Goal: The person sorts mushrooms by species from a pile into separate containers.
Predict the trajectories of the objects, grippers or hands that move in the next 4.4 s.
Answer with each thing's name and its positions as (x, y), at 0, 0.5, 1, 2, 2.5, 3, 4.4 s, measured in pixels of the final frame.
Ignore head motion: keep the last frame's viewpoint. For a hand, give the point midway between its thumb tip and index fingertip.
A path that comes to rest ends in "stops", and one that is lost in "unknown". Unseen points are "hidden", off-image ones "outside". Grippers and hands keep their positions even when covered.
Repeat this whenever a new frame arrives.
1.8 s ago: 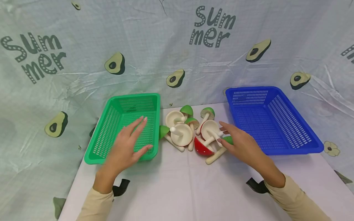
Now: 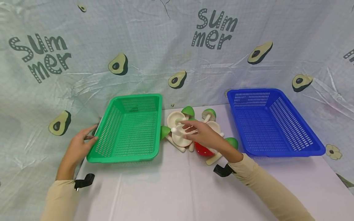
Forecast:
red-capped toy mushroom: (180, 135) (181, 138) (183, 138) (186, 135) (186, 137) (183, 137) (165, 126)
right hand: (179, 130) (172, 135) (183, 135) (188, 133) (187, 136) (189, 133) (165, 118)

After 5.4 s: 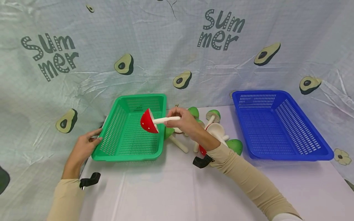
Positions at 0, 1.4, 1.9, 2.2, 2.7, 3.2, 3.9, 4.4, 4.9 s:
red-capped toy mushroom: (154, 122) (129, 144) stops
right hand: (164, 121) (145, 123) (172, 120) (185, 119) (203, 121) (212, 126) (218, 135) (217, 135) (214, 137)

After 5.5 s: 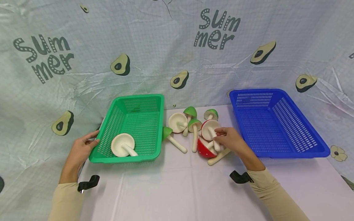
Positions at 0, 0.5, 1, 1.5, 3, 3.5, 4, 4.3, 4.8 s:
red-capped toy mushroom: (212, 132) (209, 125) (201, 120) (185, 118) (150, 123) (143, 131) (144, 137) (139, 146) (139, 146)
right hand: (212, 135) (208, 128) (201, 124) (187, 121) (153, 124) (147, 131) (146, 131) (148, 130) (163, 127)

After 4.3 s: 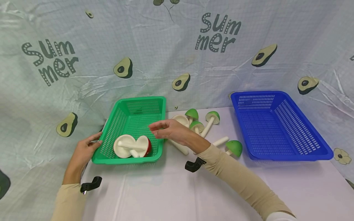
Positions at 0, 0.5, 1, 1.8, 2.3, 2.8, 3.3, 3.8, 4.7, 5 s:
right hand: (150, 131) (165, 129) (184, 123) (197, 126) (203, 130) (209, 137) (207, 140) (205, 140) (207, 136) (209, 138)

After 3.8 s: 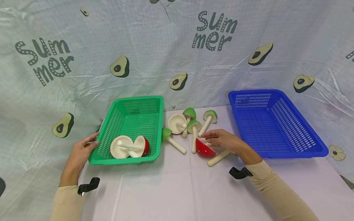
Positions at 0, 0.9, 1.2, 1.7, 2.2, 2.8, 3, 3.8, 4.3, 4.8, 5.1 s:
red-capped toy mushroom: (206, 145) (207, 145) (209, 146) (209, 146) (202, 139) (205, 133) (205, 132) (200, 126) (194, 123) (183, 119) (174, 118)
right hand: (202, 139) (205, 135) (206, 137) (208, 140) (204, 139) (203, 133) (202, 134) (200, 130) (194, 128) (184, 123) (176, 122)

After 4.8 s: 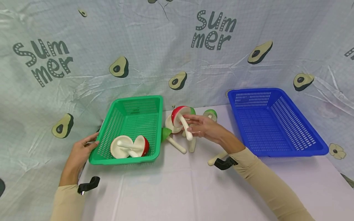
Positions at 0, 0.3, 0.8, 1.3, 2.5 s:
red-capped toy mushroom: (182, 118) (174, 118) (161, 118) (152, 116) (141, 118)
right hand: (183, 123) (175, 122) (163, 121) (154, 120) (173, 114)

